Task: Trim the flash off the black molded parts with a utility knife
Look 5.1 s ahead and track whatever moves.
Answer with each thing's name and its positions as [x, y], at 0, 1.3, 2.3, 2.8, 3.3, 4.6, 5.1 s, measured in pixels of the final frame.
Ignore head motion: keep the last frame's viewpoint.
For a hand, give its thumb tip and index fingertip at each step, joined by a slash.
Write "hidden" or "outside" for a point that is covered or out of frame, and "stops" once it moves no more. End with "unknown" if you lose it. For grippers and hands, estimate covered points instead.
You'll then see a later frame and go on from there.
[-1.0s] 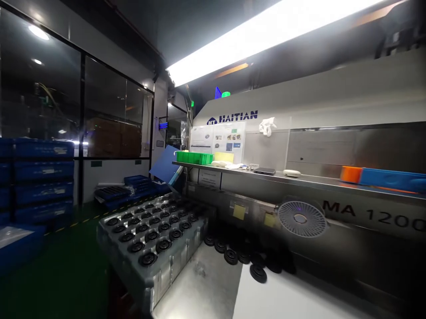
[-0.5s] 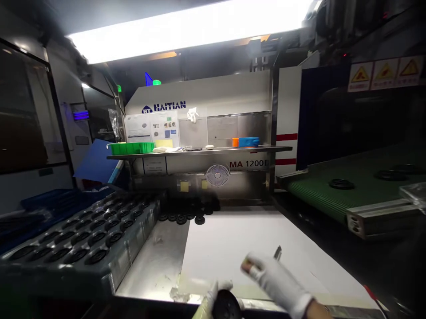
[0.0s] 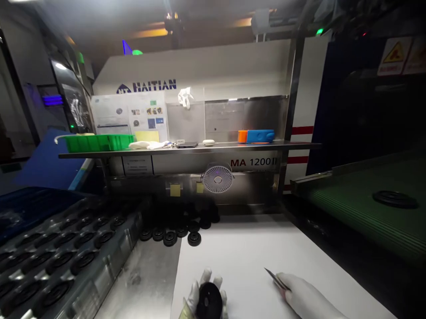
black round molded disc: [209, 302] [208, 281] [207, 294] [207, 298] [207, 300] [210, 297] [212, 300]
slim utility knife: [276, 279] [217, 304] [220, 305] [220, 306] [221, 309] [219, 318] outside
left hand: [194, 276]/[204, 270] [203, 262]/[204, 261] [201, 272]/[200, 267] [200, 278]/[201, 265] [201, 277]/[204, 266] [204, 274]/[203, 268] [207, 276]/[207, 265]
right hand: [284, 290]/[282, 293] [221, 302]/outside [226, 311]/outside [224, 311]/outside [225, 316]/outside outside outside

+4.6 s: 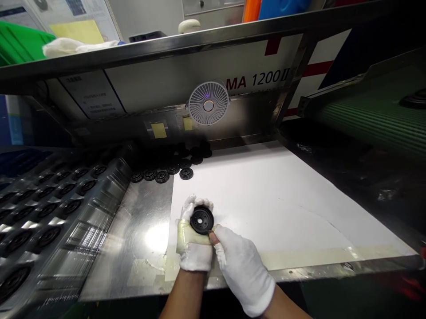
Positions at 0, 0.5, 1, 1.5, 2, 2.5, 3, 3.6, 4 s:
black round molded disc: [202, 220] [203, 221] [202, 222] [215, 221] [224, 216] [232, 226] [225, 228] [212, 224] [215, 237]
slim utility knife: [211, 232] [214, 232] [216, 232] [249, 218] [269, 211] [383, 91] outside [277, 209] [253, 226]
black round molded disc: [415, 99] [415, 99] [415, 99] [415, 99] [415, 99] [418, 98] [421, 96] [273, 213] [263, 230]
left hand: [195, 204]/[193, 199] [197, 205]/[198, 196] [195, 204]/[194, 199] [204, 199]/[208, 195] [212, 191]/[214, 190] [219, 196]/[221, 192] [217, 199]/[218, 194] [208, 210]/[204, 194] [212, 242]/[215, 203]
right hand: [216, 235]/[215, 246] [218, 234]/[216, 244] [220, 234]/[219, 248] [256, 222]/[251, 227] [271, 214]/[275, 224] [357, 98]/[380, 89] [404, 97]/outside [279, 227]/[271, 217] [261, 225]/[255, 231]

